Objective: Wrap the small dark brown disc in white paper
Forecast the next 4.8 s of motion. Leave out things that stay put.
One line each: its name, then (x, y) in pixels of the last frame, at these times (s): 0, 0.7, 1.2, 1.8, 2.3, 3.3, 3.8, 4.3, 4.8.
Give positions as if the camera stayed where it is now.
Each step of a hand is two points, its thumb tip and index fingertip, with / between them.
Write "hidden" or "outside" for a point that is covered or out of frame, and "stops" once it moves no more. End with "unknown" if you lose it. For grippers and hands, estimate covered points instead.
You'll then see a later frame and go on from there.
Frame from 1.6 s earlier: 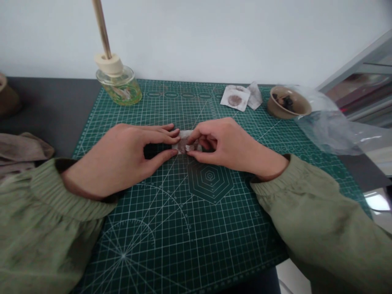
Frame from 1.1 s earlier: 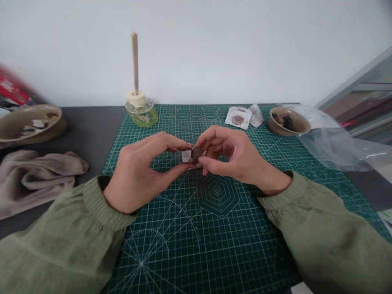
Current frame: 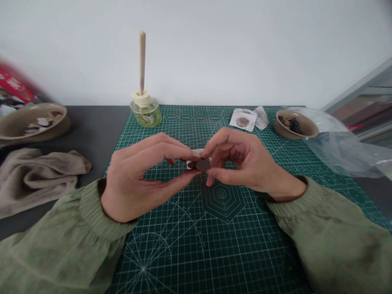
small dark brown disc: (203, 164) (205, 166) (204, 172) (205, 173) (205, 173) (206, 174) (206, 174) (205, 174) (202, 160)
left hand: (199, 167)/(201, 164) (196, 161)/(197, 164) (202, 171)/(199, 170) (202, 171)/(201, 173) (202, 172)/(201, 172) (201, 173)/(199, 171) (201, 173)/(199, 171) (202, 175)/(198, 174) (190, 166)/(195, 155)
right hand: (201, 186)/(204, 158) (201, 187)/(202, 162) (204, 197)/(206, 167) (204, 194)/(205, 166) (204, 193)/(206, 168) (207, 194)/(207, 170) (206, 192)/(208, 170) (210, 200)/(206, 168) (203, 163)/(199, 158)

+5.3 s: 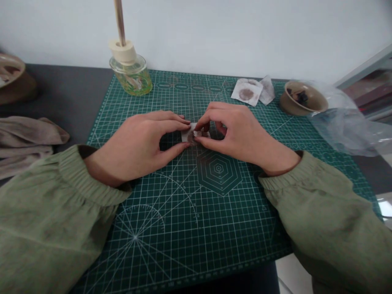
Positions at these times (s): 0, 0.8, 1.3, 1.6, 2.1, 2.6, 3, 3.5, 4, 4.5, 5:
small dark brown disc: (197, 134) (204, 134) (200, 132) (199, 133) (195, 134) (201, 137) (202, 131) (198, 127) (200, 126) (202, 132) (194, 132)
left hand: (189, 143)/(195, 137) (192, 143)/(194, 133) (188, 142)/(192, 134) (189, 141)/(193, 134) (188, 140)/(191, 132) (189, 142)/(192, 135) (189, 143)/(192, 134) (190, 142)/(195, 127) (196, 131)/(197, 120) (196, 135)/(197, 128) (194, 136)/(199, 136)
right hand: (197, 137)/(195, 134) (193, 139)/(198, 137) (197, 136)/(198, 134) (196, 136)/(197, 133) (197, 137)/(197, 135) (196, 139)/(196, 137) (198, 137)/(199, 135) (189, 136)/(194, 129) (198, 159)/(202, 117) (201, 170)/(202, 119) (178, 157)/(198, 121)

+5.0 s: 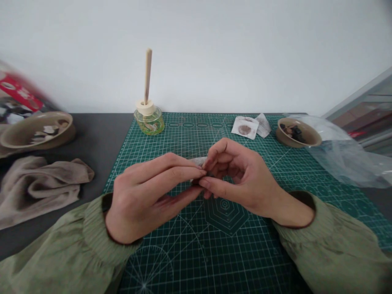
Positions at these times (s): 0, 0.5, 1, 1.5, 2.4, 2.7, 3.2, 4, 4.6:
small dark brown disc: (203, 177) (208, 180) stops
left hand: (202, 180)/(207, 180) (197, 182)/(199, 177) stops
right hand: (190, 202)/(206, 168) (206, 212)/(199, 169) (209, 220)/(211, 175) (211, 216)/(210, 175) (210, 219)/(212, 175) (211, 221)/(212, 177) (210, 217)/(212, 175) (208, 217)/(210, 175) (207, 216)/(209, 178)

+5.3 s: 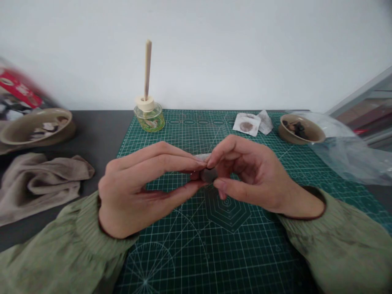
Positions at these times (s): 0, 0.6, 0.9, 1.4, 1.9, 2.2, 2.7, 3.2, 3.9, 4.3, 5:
small dark brown disc: (208, 175) (203, 165) (204, 164) (204, 164) (209, 167) (208, 168) (202, 170) (204, 165) (211, 177) (208, 172) (209, 178)
left hand: (202, 174)/(205, 168) (195, 174)/(203, 165) (197, 175)/(204, 167) (197, 173)/(202, 165) (197, 173)/(201, 164) (197, 174)/(203, 166) (196, 175)/(202, 165) (197, 175)/(200, 166) (204, 178)/(206, 174) (199, 174)/(202, 174) (202, 180)/(204, 178)
right hand: (203, 197)/(210, 171) (204, 168)/(202, 163) (204, 168)/(202, 164) (201, 168)/(203, 166) (204, 169)/(206, 167) (203, 170)/(204, 168) (204, 171)/(204, 169) (205, 170)/(206, 170) (213, 219)/(213, 166) (195, 201)/(209, 166) (208, 213)/(211, 168)

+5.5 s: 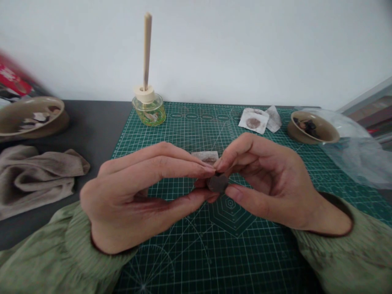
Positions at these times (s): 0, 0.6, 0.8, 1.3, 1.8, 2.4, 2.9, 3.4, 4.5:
small dark brown disc: (217, 182) (218, 182) (218, 182) (218, 183) (217, 183) (214, 176) (213, 175) (213, 175) (215, 158)
left hand: (210, 189)/(212, 183) (225, 218)/(207, 177) (225, 221)/(208, 176) (207, 188)/(211, 180) (208, 190)/(210, 183) (210, 179)/(210, 174) (209, 176)/(209, 172) (207, 177)/(212, 175) (207, 175)/(203, 163)
right hand: (211, 214)/(222, 177) (210, 219)/(223, 179) (209, 209)/(224, 178) (210, 204)/(223, 180) (214, 207)/(222, 183) (211, 199)/(218, 172) (211, 198)/(218, 170) (212, 198)/(217, 173) (208, 164)/(211, 158)

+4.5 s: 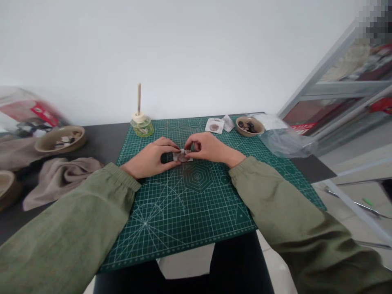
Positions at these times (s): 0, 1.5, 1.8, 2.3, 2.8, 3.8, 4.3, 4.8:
small dark brown disc: (187, 152) (184, 157) (185, 156) (182, 156) (184, 153) (180, 148) (180, 151) (180, 152)
left hand: (181, 161)/(181, 157) (179, 158)/(182, 154) (179, 158)/(182, 154) (179, 158)/(182, 154) (178, 159)/(181, 154) (180, 153)/(180, 149) (177, 153)/(180, 151) (176, 154)/(178, 153)
right hand: (183, 156)/(185, 152) (185, 157)/(184, 157) (184, 157)/(184, 156) (185, 156)/(185, 156) (185, 155)/(185, 155) (177, 159)/(182, 147) (175, 163)/(181, 148) (179, 167)/(181, 148)

